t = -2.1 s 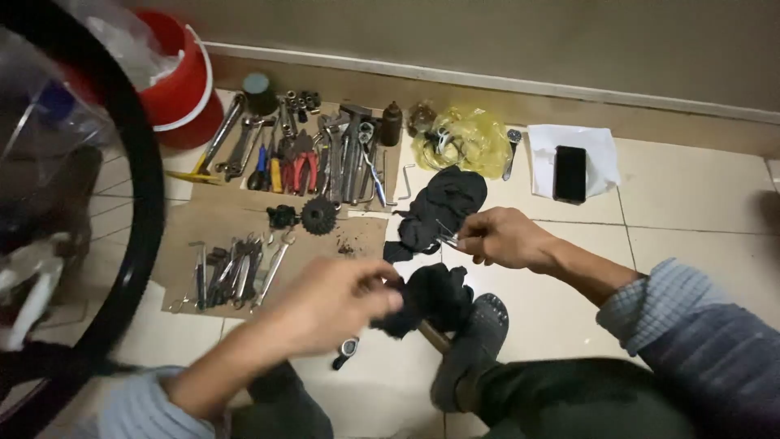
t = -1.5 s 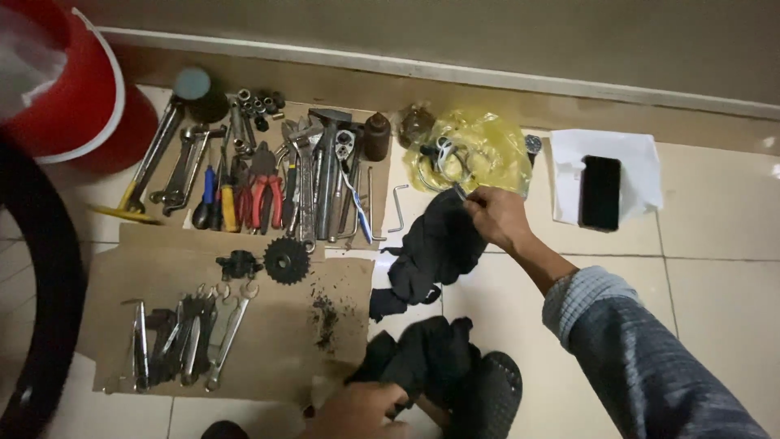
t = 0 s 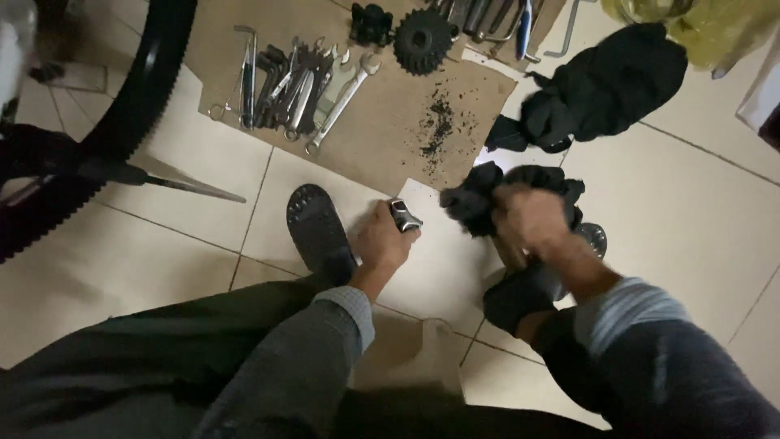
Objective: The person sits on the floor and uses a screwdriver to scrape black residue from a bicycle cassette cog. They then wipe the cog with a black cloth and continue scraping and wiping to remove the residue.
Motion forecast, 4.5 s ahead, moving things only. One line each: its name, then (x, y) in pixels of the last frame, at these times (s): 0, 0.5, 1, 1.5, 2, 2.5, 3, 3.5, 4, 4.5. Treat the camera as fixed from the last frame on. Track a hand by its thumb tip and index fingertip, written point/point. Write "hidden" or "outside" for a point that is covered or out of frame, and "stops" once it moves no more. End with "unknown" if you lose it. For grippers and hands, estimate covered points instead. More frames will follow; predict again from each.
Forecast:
black and silver bicycle shifter: (403, 217) (422, 230) (452, 213) (516, 211) (488, 299) (532, 378) (516, 384) (536, 324) (493, 266) (556, 281)
wooden-handled screwdriver: (505, 251) (499, 231) (507, 227) (647, 274) (778, 404) outside outside outside outside (759, 379)
black cloth: (512, 195) (545, 178) (539, 199) stops
left hand: (415, 232)/(384, 209) (435, 237)/(419, 213) (462, 199)/(463, 195) (526, 168)/(532, 185) (513, 261)/(536, 251) (590, 269)/(650, 206) (599, 296)/(654, 229) (596, 313)/(597, 224) (508, 187)/(566, 138) unknown
right hand: (499, 219)/(506, 209) (515, 226)/(522, 204) (502, 247)/(515, 238) (661, 296)/(649, 281) outside outside outside outside outside outside

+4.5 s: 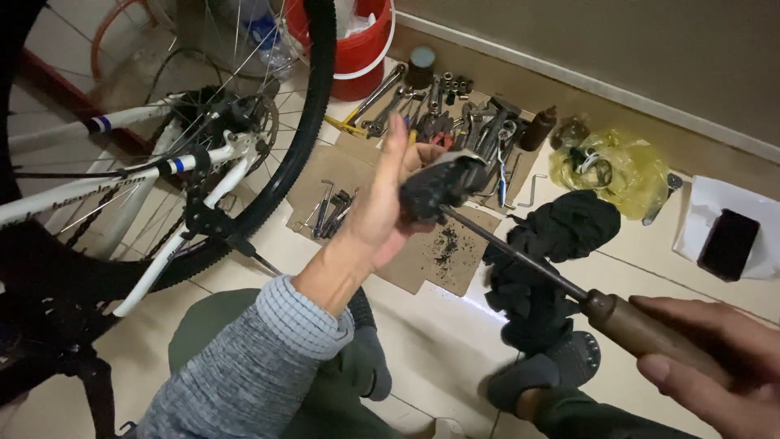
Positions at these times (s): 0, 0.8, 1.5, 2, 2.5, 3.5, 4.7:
black and silver bicycle shifter: (441, 185) (464, 177) (469, 182) (464, 183) (462, 211) (462, 212) (456, 204)
wooden-handled screwdriver: (591, 304) (602, 292) (595, 296) (580, 308) (561, 323) (603, 291) (617, 260)
left hand: (388, 125)/(449, 162) (465, 210)/(473, 151) (469, 205)/(470, 157) (463, 209)/(468, 157) (475, 227)/(464, 188) (452, 193)/(473, 186) (448, 194)/(447, 184)
right hand: (643, 362)/(640, 301) (652, 354)/(654, 295) (632, 359)/(637, 306) (601, 369)/(612, 329) (581, 365)/(575, 304) (655, 354)/(680, 301) (706, 303)/(722, 256)

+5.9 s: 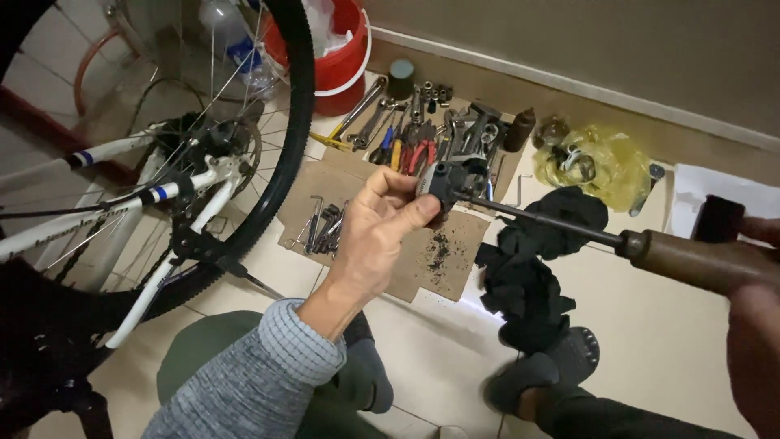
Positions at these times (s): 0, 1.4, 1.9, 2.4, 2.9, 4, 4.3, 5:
black and silver bicycle shifter: (446, 183) (452, 196) (454, 193) (451, 198) (454, 211) (460, 232) (459, 224) (452, 209)
wooden-handled screwdriver: (630, 245) (612, 248) (615, 248) (614, 250) (626, 249) (603, 274) (603, 273) (595, 280)
left hand: (434, 203)/(417, 190) (441, 215)/(439, 168) (442, 215)/(441, 167) (440, 213)/(440, 170) (444, 217)/(448, 181) (457, 247)/(458, 216) (454, 243)/(452, 212) (451, 234)/(444, 195)
right hand: (737, 267)/(749, 224) (725, 281)/(720, 229) (733, 267)/(719, 232) (730, 257)/(706, 231) (723, 281)/(734, 211) (699, 306)/(730, 244) (697, 320)/(734, 246) (690, 357)/(739, 291)

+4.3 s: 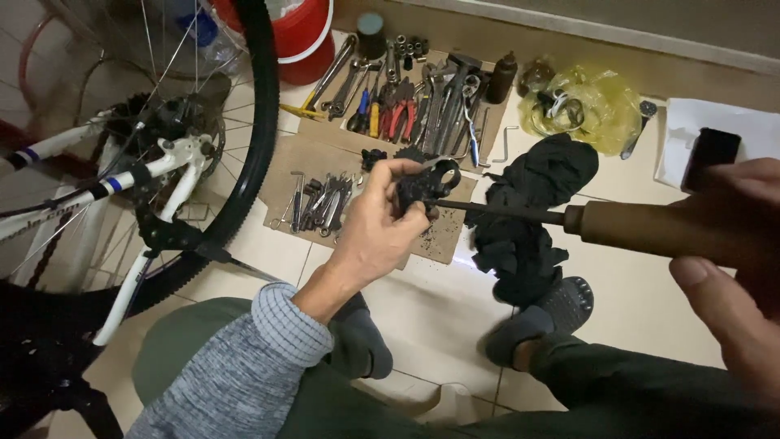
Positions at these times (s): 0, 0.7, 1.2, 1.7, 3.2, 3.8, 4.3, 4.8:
black and silver bicycle shifter: (425, 184) (417, 169) (434, 171) (510, 213) (497, 233) (492, 236) (490, 235) (484, 241)
wooden-handled screwdriver: (578, 221) (570, 229) (601, 268) (536, 281) (514, 295) (517, 299) (518, 300) (523, 321)
left hand: (421, 206)/(418, 172) (417, 196)/(406, 155) (424, 192)/(428, 148) (474, 239)/(500, 187) (488, 195)/(495, 206) (489, 185)/(498, 213) (480, 187)/(488, 213) (480, 195)/(489, 231)
right hand: (677, 261)/(716, 176) (671, 300)/(721, 225) (702, 211)/(717, 183) (531, 239)/(561, 177) (514, 249)/(528, 193) (544, 229)/(532, 205) (534, 237)/(525, 197) (525, 247)/(511, 222)

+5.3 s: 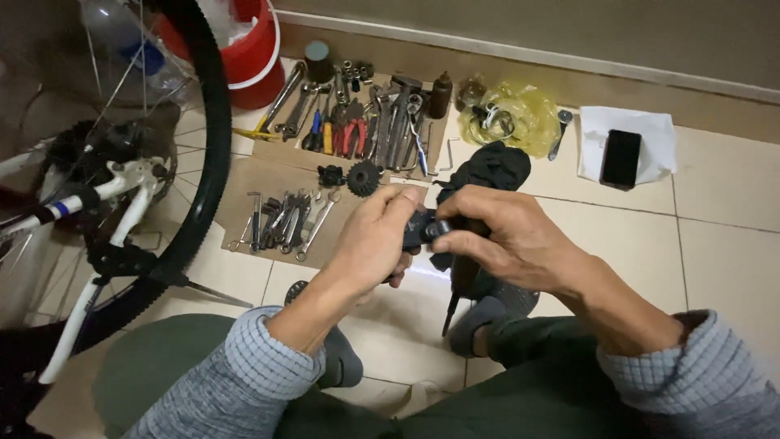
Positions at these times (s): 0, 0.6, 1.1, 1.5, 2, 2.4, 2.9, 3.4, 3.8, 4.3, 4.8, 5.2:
black and silver bicycle shifter: (423, 229) (426, 228) (413, 231) (415, 218) (414, 220) (414, 217) (415, 219) (411, 215) (409, 207) (416, 214) (422, 210) (423, 215)
wooden-handled screwdriver: (461, 282) (453, 289) (449, 297) (445, 289) (445, 286) (452, 287) (453, 294) (454, 271) (443, 261) (451, 267) (451, 277) (452, 280)
left hand: (412, 190)/(422, 211) (414, 197)/(416, 219) (408, 180)/(421, 205) (406, 173)/(422, 211) (407, 172)/(432, 209) (399, 180)/(426, 201) (400, 192)/(429, 204) (398, 191)/(424, 212) (399, 182)/(413, 205) (400, 172)/(433, 203) (396, 161)/(441, 206) (411, 178)/(438, 210)
right hand: (433, 240)/(430, 218) (427, 250)/(433, 245) (432, 249)/(425, 232) (441, 228)/(429, 206) (442, 228)/(430, 203) (446, 224)/(437, 177) (449, 245)/(437, 205) (452, 233)/(454, 177) (451, 228)/(443, 204) (454, 222)/(451, 195) (455, 229)/(451, 193) (456, 231)/(450, 197)

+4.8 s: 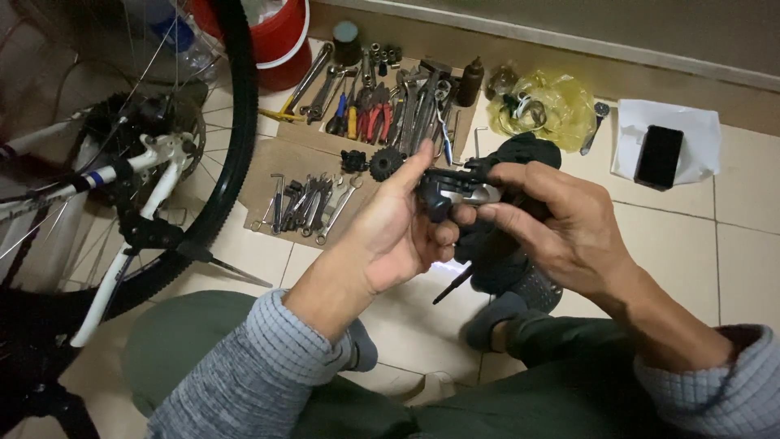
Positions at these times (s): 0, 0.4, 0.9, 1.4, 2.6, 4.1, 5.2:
wooden-handled screwdriver: (480, 263) (481, 266) (483, 263) (484, 258) (491, 262) (485, 256) (490, 250)
left hand: (429, 140)/(473, 189) (443, 160)/(469, 193) (445, 170)/(466, 202) (440, 158)/(465, 199) (425, 169)/(456, 181) (425, 172)/(445, 195) (422, 176)/(449, 193)
right hand: (487, 213)/(485, 176) (488, 215)/(484, 180) (484, 223)/(485, 185) (484, 219)/(485, 187) (483, 222)/(494, 188) (482, 232)/(490, 197) (482, 231)/(492, 200)

